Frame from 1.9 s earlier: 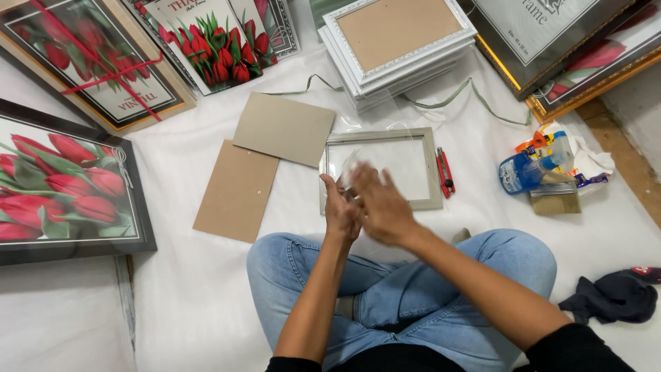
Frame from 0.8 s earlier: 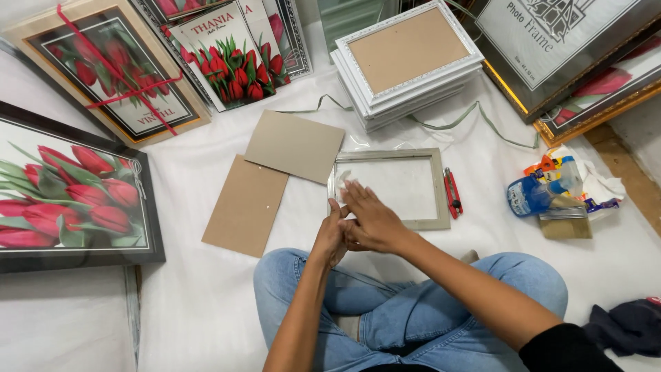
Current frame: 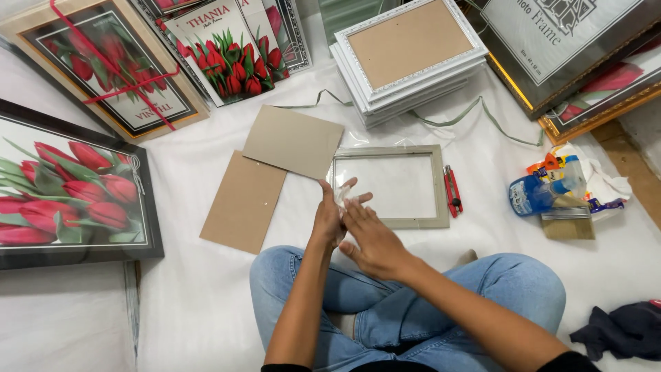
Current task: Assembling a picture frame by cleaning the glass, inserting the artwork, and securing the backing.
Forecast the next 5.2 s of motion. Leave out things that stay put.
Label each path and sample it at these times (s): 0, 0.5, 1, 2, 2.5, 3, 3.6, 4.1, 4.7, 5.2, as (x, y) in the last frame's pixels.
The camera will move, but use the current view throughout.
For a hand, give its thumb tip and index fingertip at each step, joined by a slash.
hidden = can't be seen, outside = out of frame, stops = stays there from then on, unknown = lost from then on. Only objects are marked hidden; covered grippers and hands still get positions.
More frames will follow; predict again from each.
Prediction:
clear glass pane: (376, 188) (365, 177) (364, 176) (382, 186) (388, 187) (392, 187) (368, 185) (361, 180) (370, 186) (379, 196)
crumpled white tissue: (344, 196) (400, 186) (392, 193) (367, 129) (373, 113) (357, 123) (376, 193) (382, 189) (341, 181) (341, 141)
left hand: (317, 179)/(352, 181) (300, 175)/(333, 168) (297, 176)/(336, 164) (334, 171)/(369, 176) (333, 160)/(367, 167) (336, 166)/(366, 175) (303, 169)/(338, 165) (303, 173)/(334, 165) (312, 172)/(344, 166) (325, 175)/(358, 176)
right hand: (338, 245)/(341, 209) (378, 220)/(392, 199) (362, 234)/(385, 203) (354, 172)/(361, 140) (353, 156)/(364, 123) (345, 164)/(354, 131) (366, 232)/(375, 197) (364, 229)/(375, 199) (338, 223)/(347, 185) (330, 182)/(336, 144)

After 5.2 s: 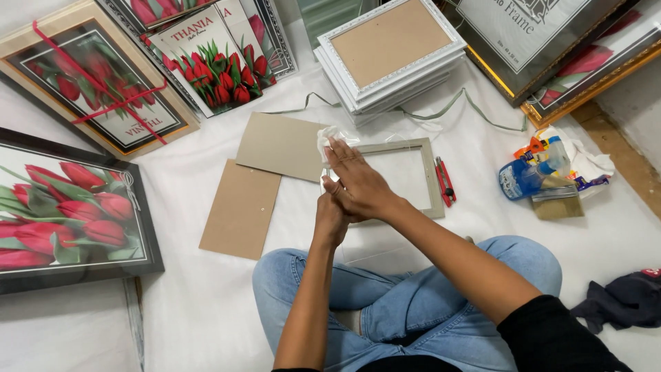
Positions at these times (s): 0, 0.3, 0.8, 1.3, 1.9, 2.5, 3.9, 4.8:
clear glass pane: (374, 192) (370, 187) (359, 181) (379, 190) (357, 186) (361, 189) (363, 188) (367, 190)
crumpled white tissue: (333, 141) (389, 111) (348, 217) (358, 116) (367, 203) (426, 154) (353, 176) (437, 147)
left hand: (319, 175)/(351, 174) (316, 175)/(349, 173) (306, 180)/(334, 173) (324, 178)/(354, 177) (293, 181)/(318, 175) (281, 180)/(312, 171) (326, 185)/(337, 165) (298, 196)/(319, 180)
right hand: (324, 181)/(328, 144) (371, 153)/(383, 123) (344, 249)/(347, 214) (348, 159)/(354, 128) (361, 263)/(365, 214) (435, 156)/(429, 153) (349, 241)/(350, 184) (426, 159)/(439, 152)

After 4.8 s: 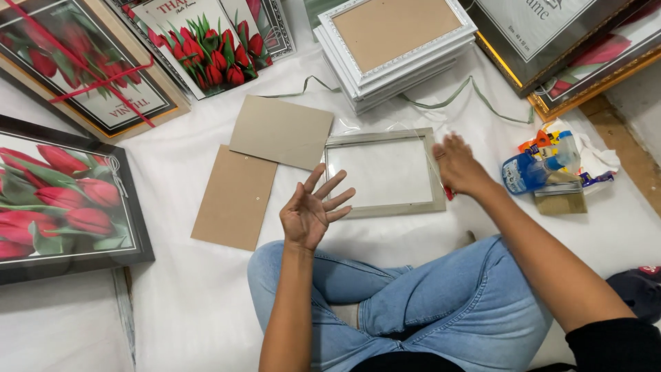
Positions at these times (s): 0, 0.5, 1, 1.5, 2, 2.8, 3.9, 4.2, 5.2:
crumpled white tissue: (443, 132) (469, 155) stops
left hand: (298, 183)/(320, 166) (314, 170)/(335, 164) (326, 187)/(321, 178) (328, 186)/(322, 175) (331, 190)/(321, 177) (328, 199)/(322, 177) (339, 217)/(320, 179) (335, 207)/(318, 181) (332, 197)/(313, 183)
right hand: (432, 146)/(445, 138) (426, 169)/(432, 161) (431, 174)/(433, 167) (429, 174)/(430, 168) (427, 175)/(428, 169) (424, 178)/(429, 174) (422, 200)/(437, 186) (426, 206)/(437, 187) (429, 191)/(432, 192)

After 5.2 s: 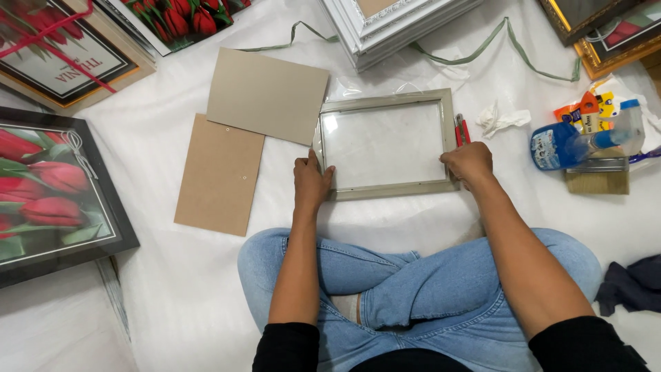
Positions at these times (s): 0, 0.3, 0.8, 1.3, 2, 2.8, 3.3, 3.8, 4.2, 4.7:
clear glass pane: (384, 145) (383, 147) (377, 142) (380, 136) (381, 137) (383, 139) (361, 157) (374, 188) stops
grey-beige paper sheet: (268, 96) (268, 96) (268, 96) (268, 96) (268, 96) (268, 96) (268, 96) (260, 91) (260, 90) (365, 118)
left hand: (333, 170)/(312, 153) (330, 168)/(312, 153) (330, 168)/(312, 153) (331, 169)/(313, 153) (328, 169)/(313, 154) (327, 169)/(312, 156) (324, 168)/(312, 164) (275, 120)/(279, 130) (281, 130)/(271, 128) (305, 155)/(296, 148)
right hand: (446, 161)/(450, 161) (448, 153)/(455, 163) (448, 161)/(452, 166) (447, 160)/(452, 165) (449, 162)/(451, 166) (443, 159)/(463, 157) (441, 161)/(458, 159) (437, 142)/(453, 137) (417, 133)/(424, 130) (435, 134)/(438, 125)

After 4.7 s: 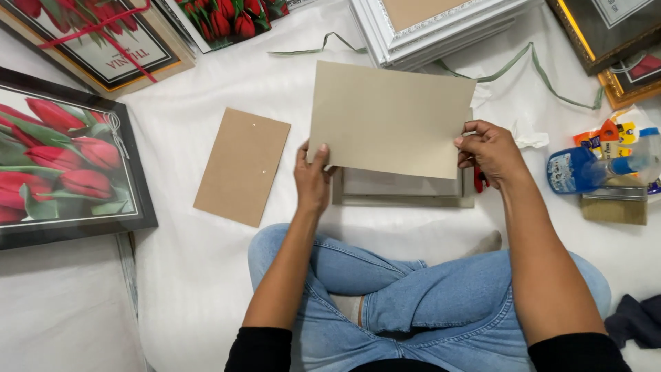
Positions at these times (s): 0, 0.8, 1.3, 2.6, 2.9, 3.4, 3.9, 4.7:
grey-beige paper sheet: (390, 120) (414, 165) (411, 163) (405, 159) stops
clear plastic film: (405, 98) (405, 98) (405, 98) (405, 98) (405, 98) (405, 98) (421, 96) (403, 148)
left hand: (329, 150)/(321, 143) (349, 170)/(346, 169) (348, 170)/(343, 169) (347, 177)/(332, 176) (348, 177)/(333, 176) (354, 141)/(332, 140) (382, 88)/(375, 62) (379, 172)/(382, 174)
right hand: (457, 142)/(461, 134) (480, 173)/(474, 167) (474, 174)/(474, 165) (466, 177)/(485, 169) (464, 178)/(486, 169) (465, 166)/(482, 161) (461, 145)/(473, 145) (417, 187)/(407, 158)

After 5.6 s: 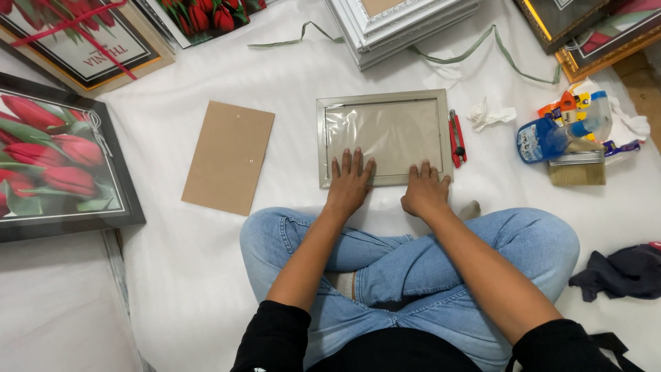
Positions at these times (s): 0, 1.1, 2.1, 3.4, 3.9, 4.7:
left hand: (368, 188)/(370, 162) (365, 188)/(365, 181) (365, 185)/(369, 173) (408, 181)/(411, 163) (409, 182)/(410, 164) (400, 185)/(410, 172)
right hand: (409, 196)/(416, 167) (336, 136)/(344, 111) (372, 131)/(388, 107) (404, 129)/(417, 108) (401, 131)/(414, 108) (424, 159)/(416, 144)

